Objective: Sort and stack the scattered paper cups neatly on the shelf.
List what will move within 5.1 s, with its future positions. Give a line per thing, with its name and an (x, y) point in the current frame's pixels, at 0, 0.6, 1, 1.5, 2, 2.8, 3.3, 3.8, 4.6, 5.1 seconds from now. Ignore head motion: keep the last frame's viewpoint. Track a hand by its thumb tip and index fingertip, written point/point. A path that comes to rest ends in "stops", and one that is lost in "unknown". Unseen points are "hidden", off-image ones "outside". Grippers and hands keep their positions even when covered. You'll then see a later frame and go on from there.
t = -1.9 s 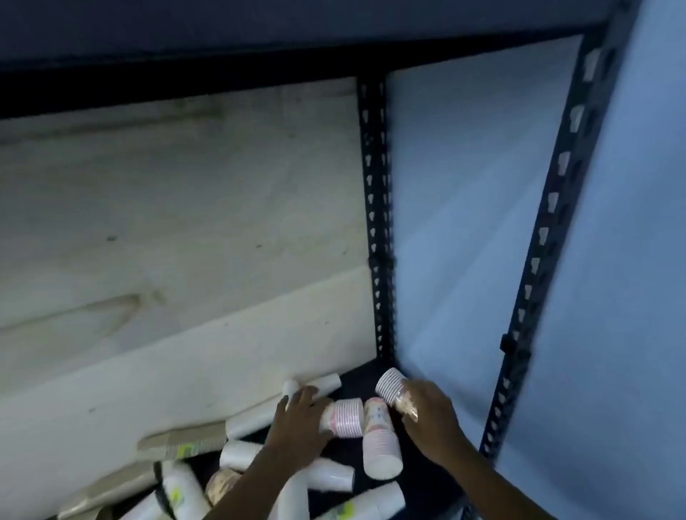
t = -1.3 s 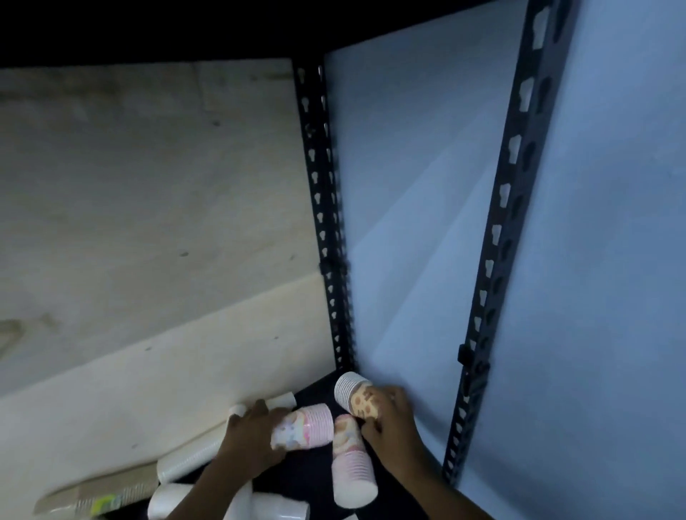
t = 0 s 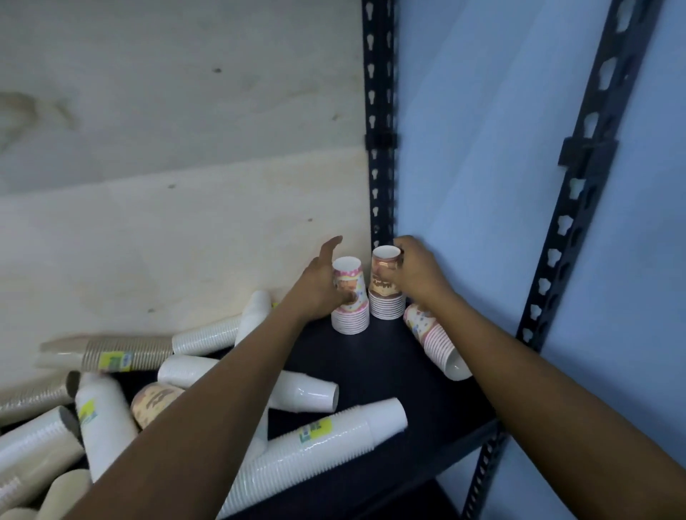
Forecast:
pink patterned cup stack: (349, 296) (344, 321) stops
brown patterned cup stack: (387, 282) (394, 304) stops
pink patterned cup stack: (437, 342) (437, 342) (423, 347) (421, 361) (394, 314) (357, 329) (356, 333) (354, 370) stops
tall white cup stack: (254, 332) (254, 332) (250, 373) (255, 371) (278, 282) (299, 292) (293, 298) (282, 326) stops
brown patterned cup stack: (156, 404) (156, 404) (156, 404) (156, 404) (156, 404) (156, 404) (156, 404) (156, 404) (180, 419) (179, 409)
white cup stack with green label: (104, 423) (104, 423) (104, 423) (104, 423) (104, 423) (104, 423) (104, 423) (104, 423) (137, 452) (118, 462)
left hand: (353, 296)/(339, 238) (334, 327)/(319, 273) (273, 354)/(250, 334) (276, 357)/(243, 329) (300, 293)/(248, 239) (322, 315)/(283, 268) (314, 323)/(273, 290) (185, 362)/(174, 359) (133, 422)/(101, 418) (123, 432)/(89, 433)
right hand: (375, 271)/(392, 249) (385, 261)/(414, 236) (400, 325)/(430, 301) (395, 357)/(422, 342) (380, 334)/(401, 292) (351, 349)/(365, 306) (351, 361)/(360, 309) (346, 322)/(351, 313) (138, 457)/(190, 417) (146, 441)/(199, 401)

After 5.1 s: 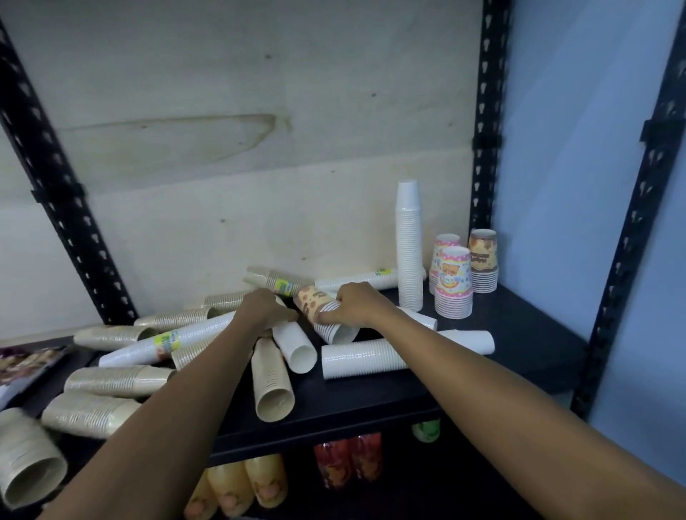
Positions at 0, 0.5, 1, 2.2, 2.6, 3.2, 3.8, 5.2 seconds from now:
brown patterned cup stack: (326, 315) (357, 280) (408, 255) (492, 292) stops
white cup stack with green label: (289, 339) (286, 323) (291, 259) (306, 264) stops
white cup stack with orange label: (402, 315) (402, 315) (402, 315) (402, 315) (402, 315) (390, 316) (387, 310) (414, 265)
wide tall white cup stack: (402, 353) (402, 353) (402, 353) (402, 353) (402, 353) (402, 353) (405, 346) (462, 268)
left hand: (297, 317)/(277, 316) (295, 304)/(280, 308) (302, 273)/(278, 243) (321, 290)/(295, 266) (316, 291)/(279, 267) (378, 325)/(394, 302) (386, 322)/(407, 299) (426, 252)/(403, 229)
right hand: (314, 320)/(340, 312) (349, 289)/(365, 274) (401, 273)/(418, 243) (480, 311)/(504, 285) (495, 299)/(524, 271) (469, 368)/(468, 322) (467, 355)/(459, 323) (471, 218)/(485, 196)

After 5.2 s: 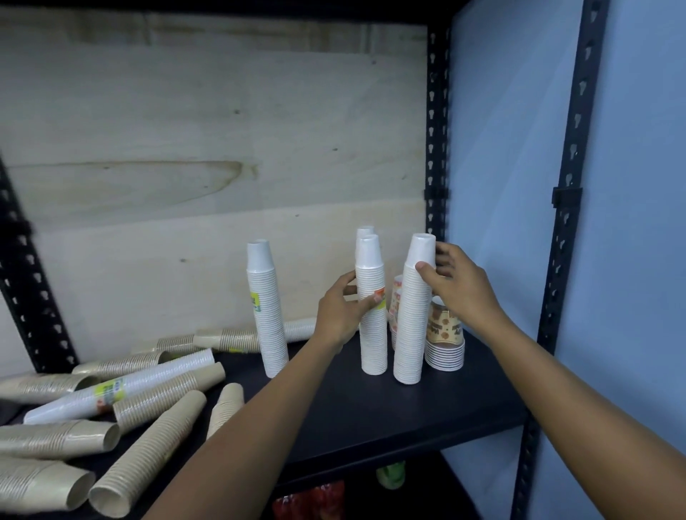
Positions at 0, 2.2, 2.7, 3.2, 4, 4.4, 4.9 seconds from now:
slim white cup stack: (302, 329) hidden (322, 291) (300, 278) (311, 287) stops
beige cup stack with green label: (228, 340) (228, 340) (207, 325) (227, 315) (253, 320) (248, 315) (248, 315)
left hand: (382, 294)/(362, 270) (209, 345)/(208, 321) (208, 319)/(203, 306) (230, 296)/(215, 283) (256, 299)/(250, 284) (224, 301)/(216, 290) (190, 389)/(182, 375)

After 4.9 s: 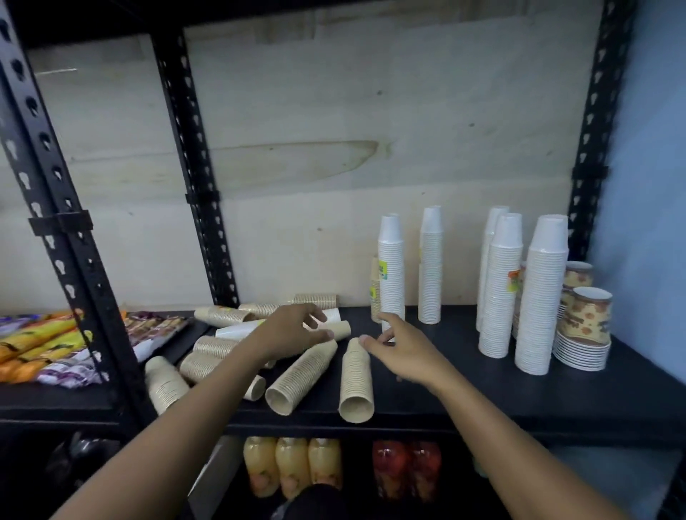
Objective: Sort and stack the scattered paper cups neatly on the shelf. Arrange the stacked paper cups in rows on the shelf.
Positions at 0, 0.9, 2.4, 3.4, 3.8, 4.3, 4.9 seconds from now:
wide beige cup stack: (301, 376) (330, 348) (371, 351) stops
wide beige cup stack: (356, 381) (393, 354) (409, 354) (406, 360) stops
white cup stack with colourful label: (252, 329) (252, 329) (252, 329) (252, 329) (258, 328) (274, 308) (329, 213)
beige cup stack: (334, 331) (334, 331) (334, 331) (334, 331) (308, 339) (315, 337) (305, 307)
left hand: (333, 333)/(325, 322) (343, 349)/(333, 311) (380, 376)/(353, 328) (284, 347)/(278, 325) (299, 348)/(293, 323) (300, 346)/(300, 318) (299, 337)/(292, 302)
right hand: (362, 335)/(378, 312) (385, 346)/(402, 324) (403, 375)/(428, 322) (253, 312)/(247, 306) (241, 342)/(244, 324) (247, 311)/(239, 293) (326, 188)/(335, 163)

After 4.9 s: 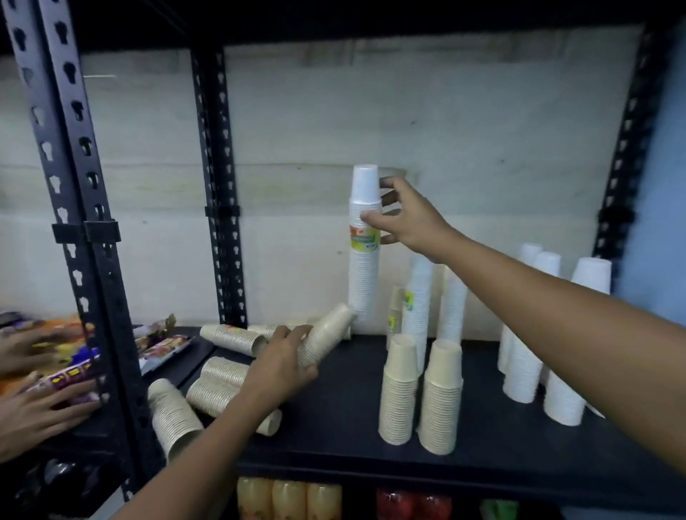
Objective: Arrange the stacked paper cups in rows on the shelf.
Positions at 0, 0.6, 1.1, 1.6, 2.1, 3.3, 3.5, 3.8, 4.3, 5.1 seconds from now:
white cup stack with colourful label: (364, 241) (464, 290) (452, 316) stops
beige cup stack: (325, 336) (351, 336) (365, 343) (365, 337) stops
beige cup stack with orange label: (233, 339) (233, 339) (233, 339) (233, 339) (233, 339) (240, 341) (242, 341) (236, 319) (255, 318) (258, 317)
beige cup stack: (268, 332) (268, 332) (268, 332) (268, 332) (268, 332) (276, 334) (281, 334) (286, 322) (288, 313) (282, 320)
left hand: (320, 369)/(310, 329) (355, 361)/(345, 333) (369, 368)/(357, 340) (367, 369)/(341, 330) (293, 338)/(279, 318) (243, 320)/(212, 329) (243, 327)/(217, 326) (245, 311)/(221, 314) (260, 327)/(245, 303) (258, 307)/(234, 288)
right hand: (362, 215)/(372, 191) (465, 255)/(473, 231) (452, 297)/(463, 275) (454, 306)/(469, 280) (465, 278)/(501, 249) (288, 340)/(286, 323) (292, 341)/(294, 328) (291, 334)/(301, 314) (281, 326)/(297, 309) (295, 314)/(304, 299)

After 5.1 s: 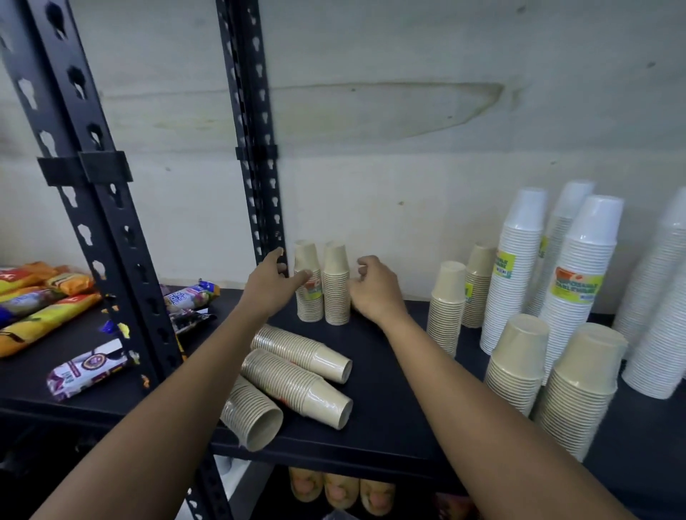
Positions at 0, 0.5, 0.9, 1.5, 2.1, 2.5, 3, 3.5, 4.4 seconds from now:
beige cup stack: (383, 310) (375, 315) (375, 316) (376, 276) (378, 291) (378, 290) (381, 292) (388, 299) (388, 299)
beige cup stack with orange label: (302, 353) (302, 353) (302, 353) (302, 353) (302, 353) (302, 353) (302, 353) (310, 357) (443, 282)
beige cup stack with orange label: (297, 388) (297, 388) (297, 388) (297, 388) (297, 388) (297, 388) (297, 388) (305, 396) (347, 310)
left hand: (310, 271)/(280, 248) (299, 323)/(285, 307) (299, 349)/(291, 330) (300, 348)/(292, 328) (300, 347)/(295, 329) (301, 347)/(296, 328) (306, 337)/(301, 321) (307, 429)/(334, 367) (344, 306)/(334, 274)
right hand: (354, 280)/(362, 260) (372, 303)/(379, 290) (377, 320)/(382, 307) (373, 296)/(390, 277) (371, 314)/(389, 290) (372, 319)/(388, 302) (373, 300)/(386, 286) (335, 391)/(328, 340) (447, 249)/(438, 220)

